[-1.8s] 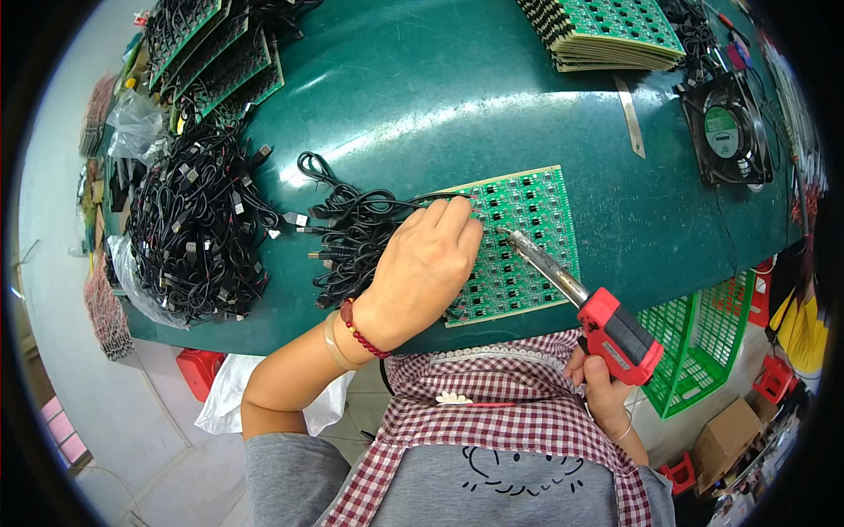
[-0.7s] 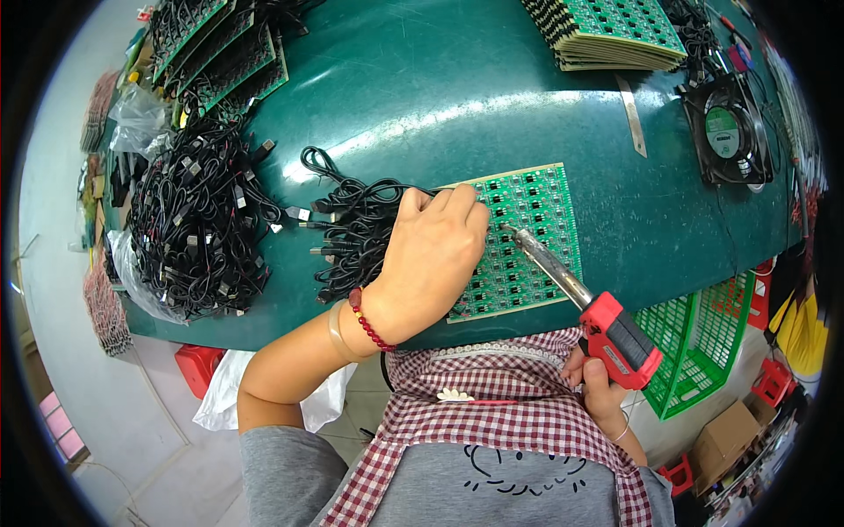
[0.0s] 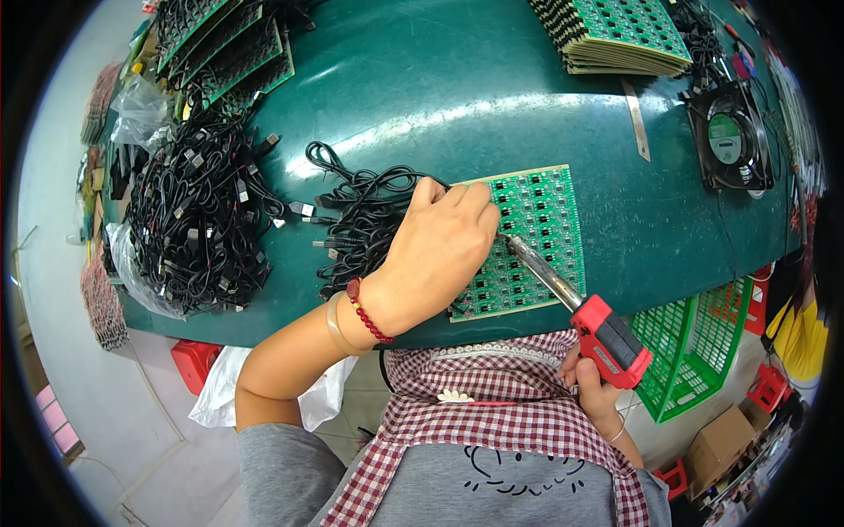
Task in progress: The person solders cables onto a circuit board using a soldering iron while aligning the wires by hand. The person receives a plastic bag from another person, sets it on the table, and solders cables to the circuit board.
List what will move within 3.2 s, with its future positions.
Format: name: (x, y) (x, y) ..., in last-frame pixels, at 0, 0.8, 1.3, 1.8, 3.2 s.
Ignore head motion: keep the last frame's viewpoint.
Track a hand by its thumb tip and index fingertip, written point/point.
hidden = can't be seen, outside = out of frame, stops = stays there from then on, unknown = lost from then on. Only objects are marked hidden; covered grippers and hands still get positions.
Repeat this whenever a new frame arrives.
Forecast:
red soldering gun: (603, 333) (659, 291) (650, 270) (641, 259) (652, 279)
black USB cable: hidden hidden (224, 158) (376, 217) (311, 248)
left hand: (479, 232)/(477, 228) (487, 252)/(482, 246) (249, 168)/(249, 169) (367, 182)/(379, 169) (307, 216)/(309, 198)
right hand: (579, 359)/(567, 361) (646, 316)/(629, 290) (634, 294)/(617, 275) (631, 283)/(617, 268) (627, 303)/(625, 282)

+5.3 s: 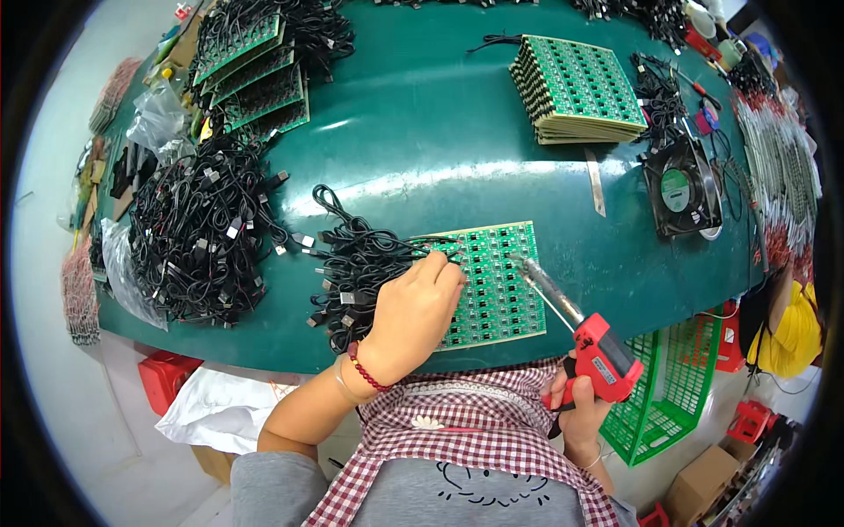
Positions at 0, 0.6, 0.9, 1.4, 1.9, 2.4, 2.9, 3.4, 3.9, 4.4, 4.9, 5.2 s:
red soldering gun: (600, 349) (565, 359) (580, 363) (575, 368) (564, 373) (574, 371) (624, 333) (649, 316) (679, 309) (676, 300) (680, 290) (677, 277)
plastic bag with noodle bowl: hidden hidden hidden hidden hidden hidden hidden hidden outside outside outside (88, 55)
left hand: (456, 287)/(455, 283) (454, 288)/(454, 285) (456, 287)/(453, 285) (457, 285)/(455, 283) (459, 286)/(457, 284) (461, 284)/(459, 282) (448, 317)/(459, 288) (224, 22)/(221, 17) outside outside unknown
right hand: (586, 375)/(576, 353) (546, 385)/(540, 385) (557, 389)/(551, 374) (554, 394)/(549, 376) (539, 398)/(534, 394) (551, 395)/(540, 391) (607, 348)/(599, 333) (635, 327)/(623, 318) (665, 325)/(650, 320) (661, 313)/(649, 314) (664, 304)/(650, 301) (659, 295)/(640, 295)

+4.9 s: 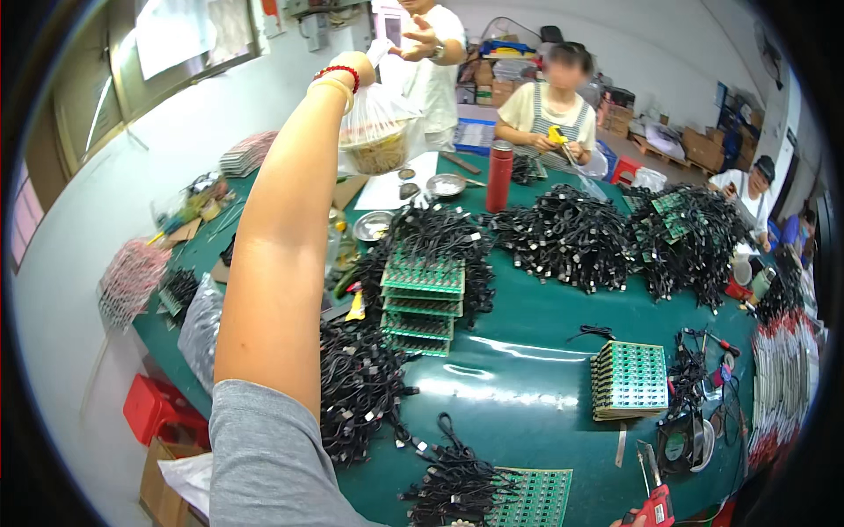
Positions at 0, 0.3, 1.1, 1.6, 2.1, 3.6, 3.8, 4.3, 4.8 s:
red soldering gun: (658, 506) (658, 498) (642, 513) (642, 518) outside (670, 510) (670, 508) (666, 514) (666, 520)
plastic bag with noodle bowl: (377, 134) (286, 142) (137, 161) (70, 267) (246, 255) (239, 280) (245, 287) stops
left hand: (368, 76)/(357, 74) (287, 81)/(272, 79) (113, 64)/(131, 74) unknown
right hand: (644, 515)/(635, 515) (642, 510)/(630, 511) (629, 524)/(629, 513) outside/(619, 525) outside (655, 522)/(646, 516) (655, 520)/(647, 513) (652, 525)/(641, 521) outside/(639, 525)

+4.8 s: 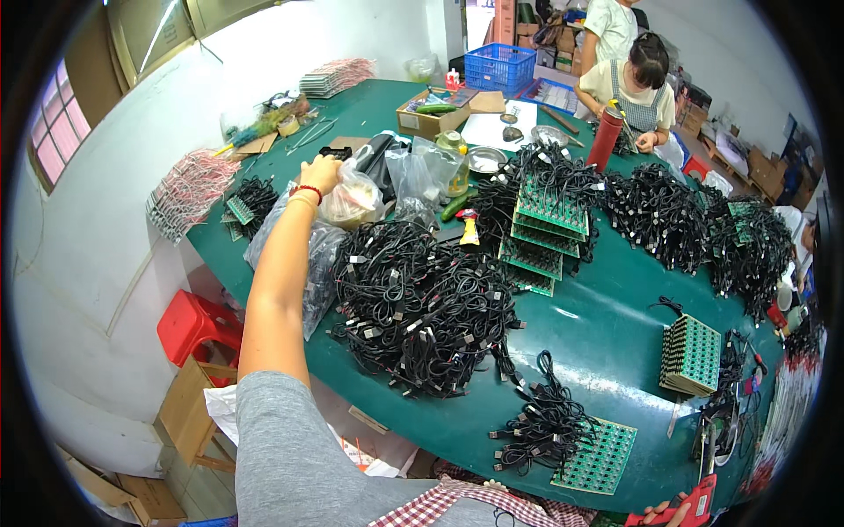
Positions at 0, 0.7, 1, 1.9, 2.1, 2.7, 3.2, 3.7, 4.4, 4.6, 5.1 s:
red soldering gun: (702, 497) (690, 505) (690, 511) (694, 504) (694, 510) (702, 493) (697, 498) (693, 500) (699, 493) (695, 493) (681, 495)
clear bag of small dark parts: (316, 267) (316, 267) (316, 267) (308, 255) (300, 259) (286, 266) stops
left hand: (339, 179)/(339, 172) (345, 181)/(339, 172) (330, 177)/(330, 173) (322, 213)/(315, 208) (324, 216)/(312, 207) (304, 228)/(298, 215) (323, 185)/(321, 183) (320, 200)/(311, 182) (396, 315)/(401, 319) (486, 416)/(486, 416) (478, 330)/(486, 306)
right hand: (689, 504)/(679, 498) (676, 508)/(674, 501) (678, 512)/(678, 505) (680, 511)/(675, 502) (683, 513)/(678, 504) (689, 506)/(681, 499) (685, 509)/(677, 503) (685, 505)/(678, 499) (685, 502)/(685, 489) (681, 505)/(681, 491) (665, 505)/(668, 492)

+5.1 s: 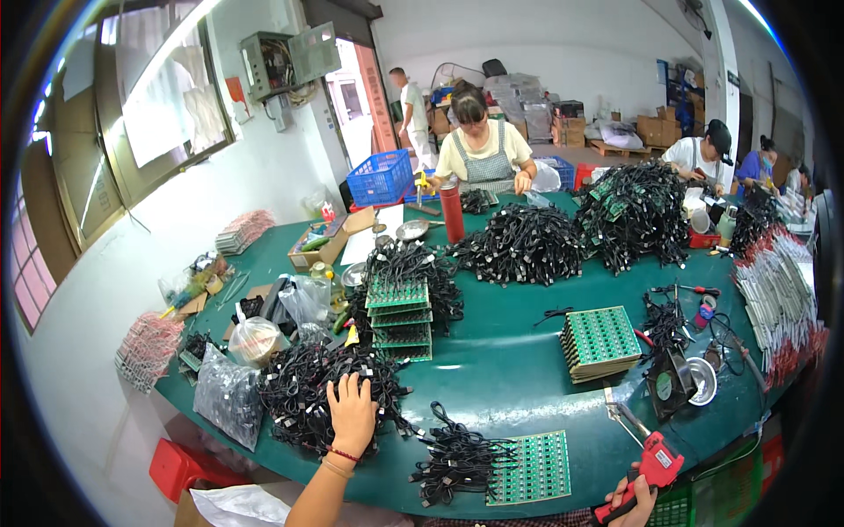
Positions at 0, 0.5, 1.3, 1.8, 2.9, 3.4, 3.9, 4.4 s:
red soldering gun: (658, 457) (665, 458) (657, 451) (655, 452) (629, 487) (642, 490) (634, 488) (635, 487)
black USB cable: hidden (341, 364) (376, 405) (454, 461) (451, 475) (456, 479) (451, 471) (445, 478)
left hand: (372, 403)/(368, 383) (357, 380)/(351, 374) (376, 385)/(389, 387) (460, 428)/(469, 407) (506, 463)/(526, 456) (515, 471)/(537, 462) (508, 462)/(525, 450) (512, 468)/(519, 459)
right hand: (641, 476)/(642, 463) (647, 476)/(646, 462) (644, 467)/(637, 458) (644, 472)/(634, 461) (613, 507)/(608, 497) (625, 510)/(620, 499) (619, 507)/(613, 497) (620, 506)/(613, 498)

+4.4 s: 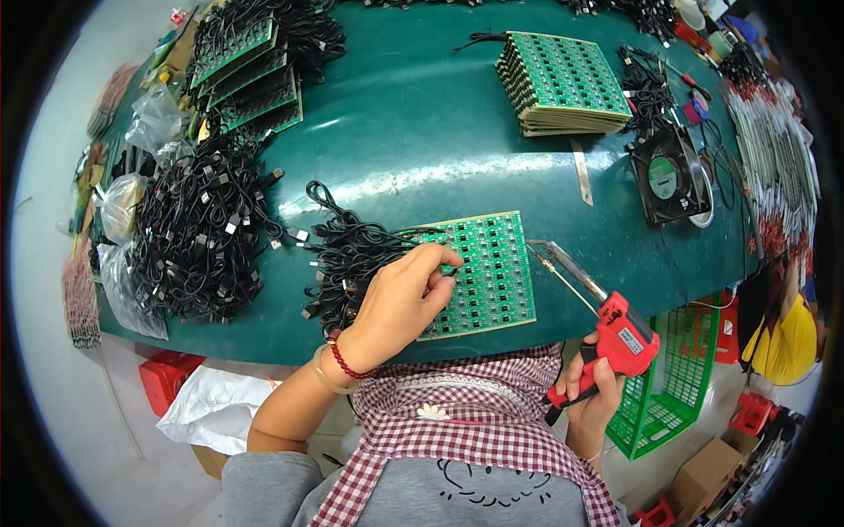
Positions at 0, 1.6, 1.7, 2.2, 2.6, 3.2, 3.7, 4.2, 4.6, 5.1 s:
red soldering gun: (622, 331) (571, 357) (581, 357) (575, 362) (569, 365) (571, 363) (564, 370) (586, 357) (594, 299) (599, 297)
left hand: (443, 279)/(453, 264) (442, 292)/(440, 293) (442, 293)/(441, 295) (444, 288)/(441, 287) (449, 286)/(443, 285) (450, 287)/(444, 286) (449, 286)/(444, 284) (450, 287)/(443, 283) (402, 350)/(399, 325) (405, 326)/(407, 260)
right hand: (604, 359)/(592, 336) (544, 385)/(541, 365) (553, 386)/(551, 363) (551, 392)/(549, 369) (546, 393)/(541, 377) (551, 388)/(538, 396) (535, 398)/(528, 395) (554, 382)/(543, 377) (576, 325)/(561, 312) (587, 316)/(569, 304)

